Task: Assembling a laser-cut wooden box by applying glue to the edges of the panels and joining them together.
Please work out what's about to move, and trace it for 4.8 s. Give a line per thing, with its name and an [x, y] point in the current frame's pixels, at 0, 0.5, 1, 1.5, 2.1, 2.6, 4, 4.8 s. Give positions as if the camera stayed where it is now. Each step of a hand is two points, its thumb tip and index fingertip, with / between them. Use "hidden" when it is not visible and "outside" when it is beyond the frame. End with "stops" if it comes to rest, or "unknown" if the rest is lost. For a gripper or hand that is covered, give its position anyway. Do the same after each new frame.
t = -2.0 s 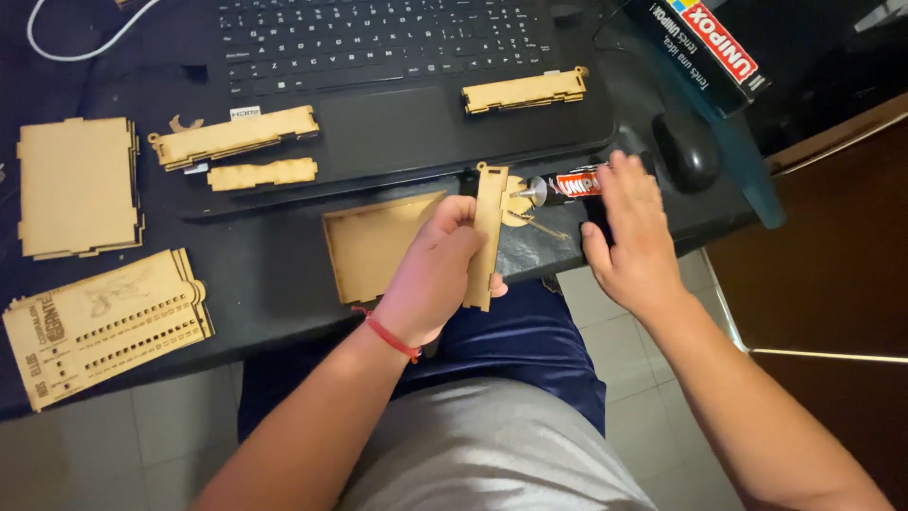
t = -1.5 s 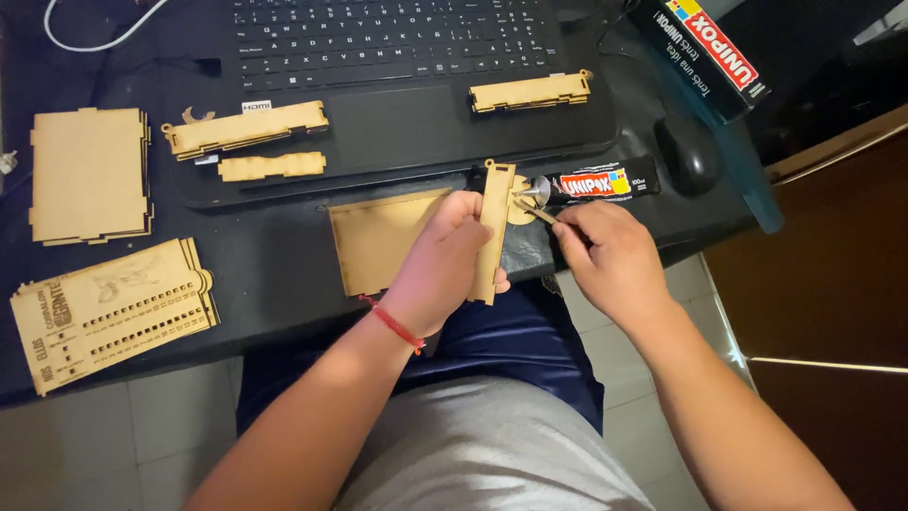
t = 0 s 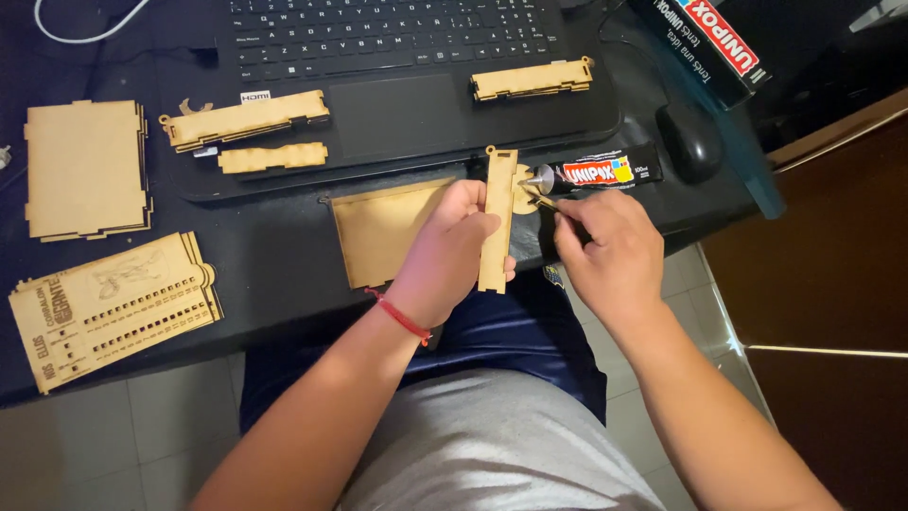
narrow wooden side panel with ring tab: [497, 220] [497, 220] [499, 219] [498, 219] [498, 219] [500, 224] [539, 283] [545, 275]
small wooden glue applicator stick: [553, 206] [550, 216] [552, 213] [547, 207] [553, 181] [665, 117] [710, 313] [800, 300]
left hand: [491, 220]/[506, 209] [491, 220]/[505, 207] [492, 221]/[504, 206] [492, 219]/[504, 208] [492, 219]/[504, 207] [494, 225]/[503, 212] [517, 291]/[521, 287] [523, 287]/[528, 281]
right hand: [562, 217]/[559, 204] [559, 228]/[556, 225] [562, 221]/[559, 222] [553, 214]/[551, 219] [560, 194]/[561, 202] [651, 145]/[673, 144] [690, 306]/[713, 296] [760, 290]/[801, 278]

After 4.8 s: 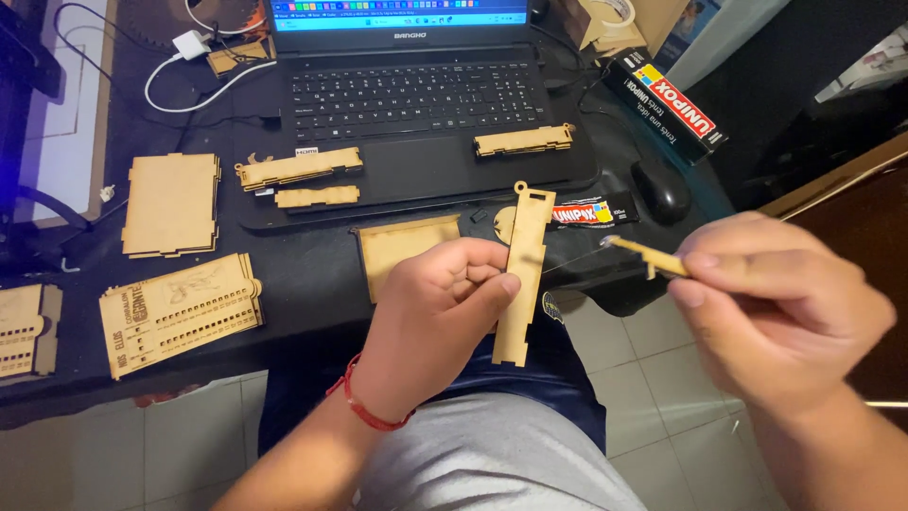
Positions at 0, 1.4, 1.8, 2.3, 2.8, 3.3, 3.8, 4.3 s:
narrow wooden side panel with ring tab: [522, 277] [539, 288] [552, 307] [535, 283] [537, 280] [543, 286] stops
small wooden glue applicator stick: [663, 261] [601, 290] [589, 295] [602, 294] [592, 323] [618, 274] [596, 321] [612, 304]
left hand: [505, 284]/[510, 283] [523, 288]/[540, 287] [543, 298]/[561, 312] [512, 287]/[523, 293] [515, 287]/[518, 297] [521, 294]/[518, 310] [519, 289]/[522, 299] [523, 289]/[519, 310]
right hand: [675, 280]/[699, 268] [629, 302]/[632, 287] [604, 301]/[600, 291] [627, 307]/[626, 290] [616, 332]/[616, 325] [653, 281]/[649, 273] [624, 326]/[617, 317] [643, 311]/[641, 306]

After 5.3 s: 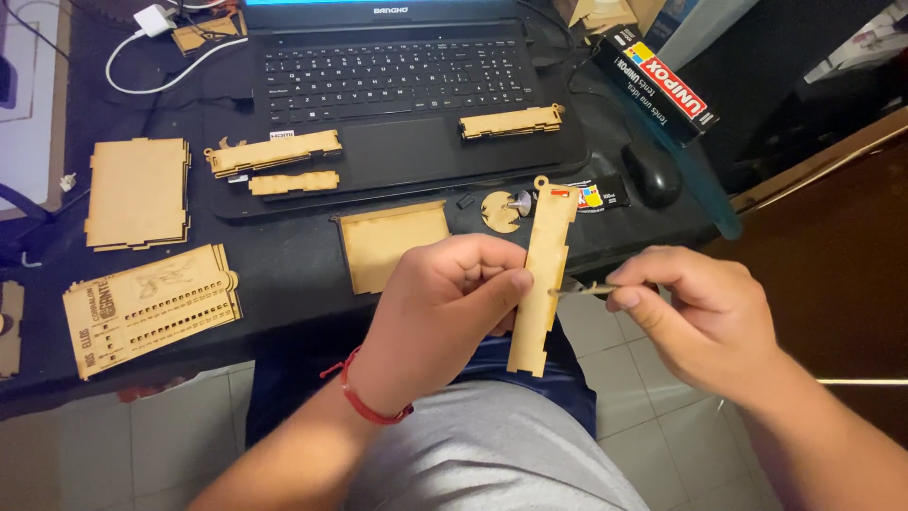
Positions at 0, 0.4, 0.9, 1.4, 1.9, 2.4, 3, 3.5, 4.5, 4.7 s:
narrow wooden side panel with ring tab: [542, 278] [548, 286] [544, 290] [551, 304] [551, 301] [552, 313] [556, 321] [560, 323] stops
small wooden glue applicator stick: [599, 290] [617, 260] [610, 276] [633, 252] [638, 262] [638, 265] [648, 265] [674, 246] [664, 276] [673, 292]
left hand: [522, 279]/[525, 297] [527, 285]/[532, 301] [523, 289]/[526, 308] [534, 301]/[542, 308] [528, 302]/[504, 333] [534, 308]/[538, 325] [538, 314]/[544, 334] [538, 319]/[541, 343] [542, 319]/[549, 343] [548, 315]/[558, 329]
right hand: [622, 294]/[618, 287] [643, 263]/[643, 256] [635, 279]/[637, 277] [659, 260]/[666, 253] [665, 269]/[668, 265] [665, 274]/[667, 270] [681, 273]/[682, 274] [700, 254]/[712, 261] [690, 286]/[698, 278] [701, 296]/[707, 292]

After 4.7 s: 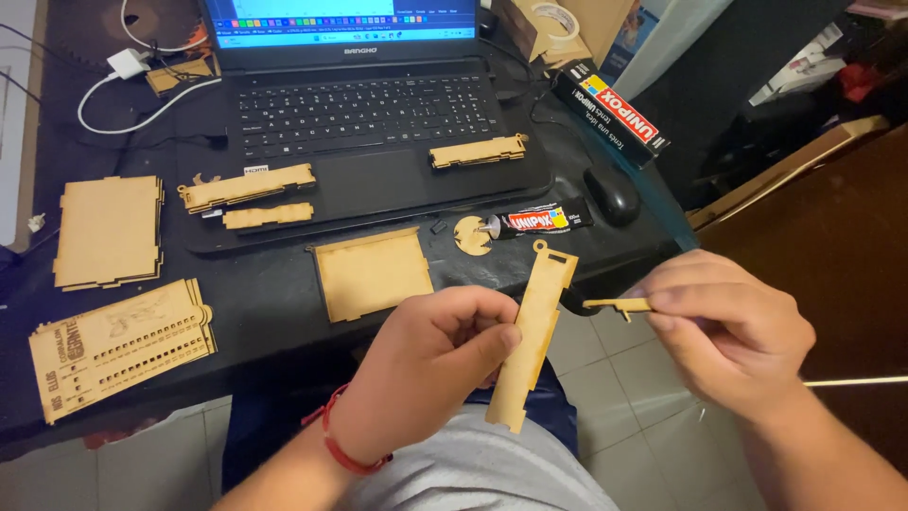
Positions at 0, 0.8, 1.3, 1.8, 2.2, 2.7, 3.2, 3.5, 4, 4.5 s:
narrow wooden side panel with ring tab: [531, 338] [538, 368] [530, 334] [532, 324] [529, 315] [531, 301] [531, 297] [525, 293] [525, 291] [539, 294]
small wooden glue applicator stick: [629, 305] [592, 333] [611, 332] [587, 324] [573, 352] [570, 359] [571, 372] [565, 376] stops
left hand: [515, 333]/[526, 345] [530, 353]/[531, 368] [510, 332]/[520, 350] [513, 323]/[524, 341] [509, 312]/[518, 326] [507, 302]/[523, 306] [507, 300]/[519, 305] [502, 294]/[513, 302] [503, 293]/[513, 301] [514, 306]/[514, 324]
right hand: [654, 308]/[658, 304] [603, 344]/[608, 337] [633, 334]/[635, 326] [607, 333]/[607, 325] [601, 359]/[595, 352] [596, 364]/[593, 356] [595, 377]/[590, 371] [591, 390]/[586, 378] [596, 394]/[588, 380] [593, 380]/[568, 372]

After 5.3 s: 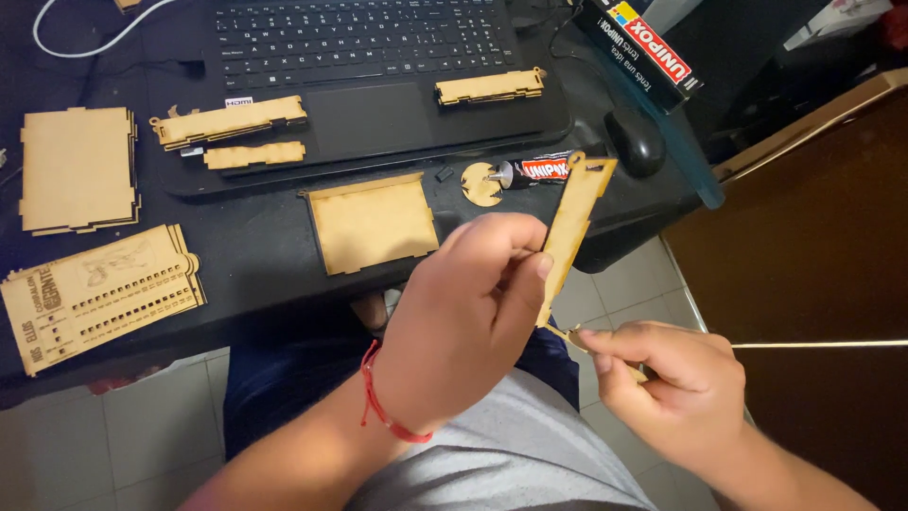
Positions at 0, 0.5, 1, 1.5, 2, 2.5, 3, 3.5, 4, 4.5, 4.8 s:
narrow wooden side panel with ring tab: [566, 238] [544, 241] [553, 250] [565, 267] [571, 293] [576, 306] [574, 314] [576, 330] [573, 340] [570, 325] [572, 327]
small wooden glue applicator stick: [585, 343] [584, 338] [598, 337] [593, 343] [583, 355] [604, 366] [604, 344] [636, 276] [647, 285] [671, 285] [666, 261]
left hand: [534, 263]/[533, 266] [519, 241]/[533, 254] [526, 248]/[545, 259] [539, 262]/[557, 273] [558, 280]/[572, 295] [560, 294]/[579, 306] [563, 302]/[585, 313] [565, 318]/[576, 328] [565, 325]/[576, 340] [544, 323]/[552, 336] [544, 326]/[547, 341]
right hand: [600, 350]/[583, 345] [621, 365]/[601, 351] [630, 355]/[615, 347] [616, 358]/[609, 350] [604, 371]/[598, 357] [631, 371]/[622, 349] [630, 341]/[628, 332] [667, 277]/[664, 274] [673, 288]/[672, 278] [707, 287]/[699, 266] [699, 252]/[680, 250]

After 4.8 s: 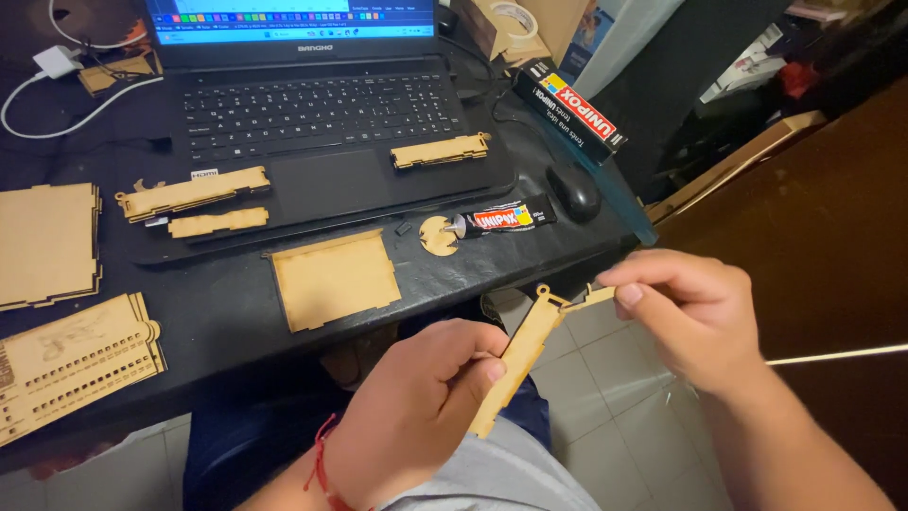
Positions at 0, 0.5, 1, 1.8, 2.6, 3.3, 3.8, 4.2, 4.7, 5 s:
narrow wooden side panel with ring tab: [516, 363] [515, 366] [513, 366] [521, 382] [521, 378] [520, 376] [523, 362] [426, 281] [377, 352] [381, 341]
small wooden glue applicator stick: [596, 297] [597, 299] [577, 313] [590, 318] [598, 303] [608, 308] [603, 329] [605, 272] [464, 251] [457, 252]
left hand: [491, 364]/[497, 378] [489, 366]/[488, 385] [491, 368]/[496, 378] [497, 379]/[512, 392] [495, 375]/[508, 392] [495, 376]/[506, 394] [498, 360]/[510, 373] [409, 291]/[430, 290] [373, 365]/[377, 359] [373, 355]/[383, 353]
right hand: [622, 287]/[606, 286] [615, 284]/[602, 283] [582, 289]/[575, 310] [611, 306]/[599, 308] [623, 290]/[608, 292] [636, 295]/[626, 299] [627, 315]/[613, 321] [620, 275]/[618, 271] [477, 260]/[475, 263] [473, 258]/[468, 260]

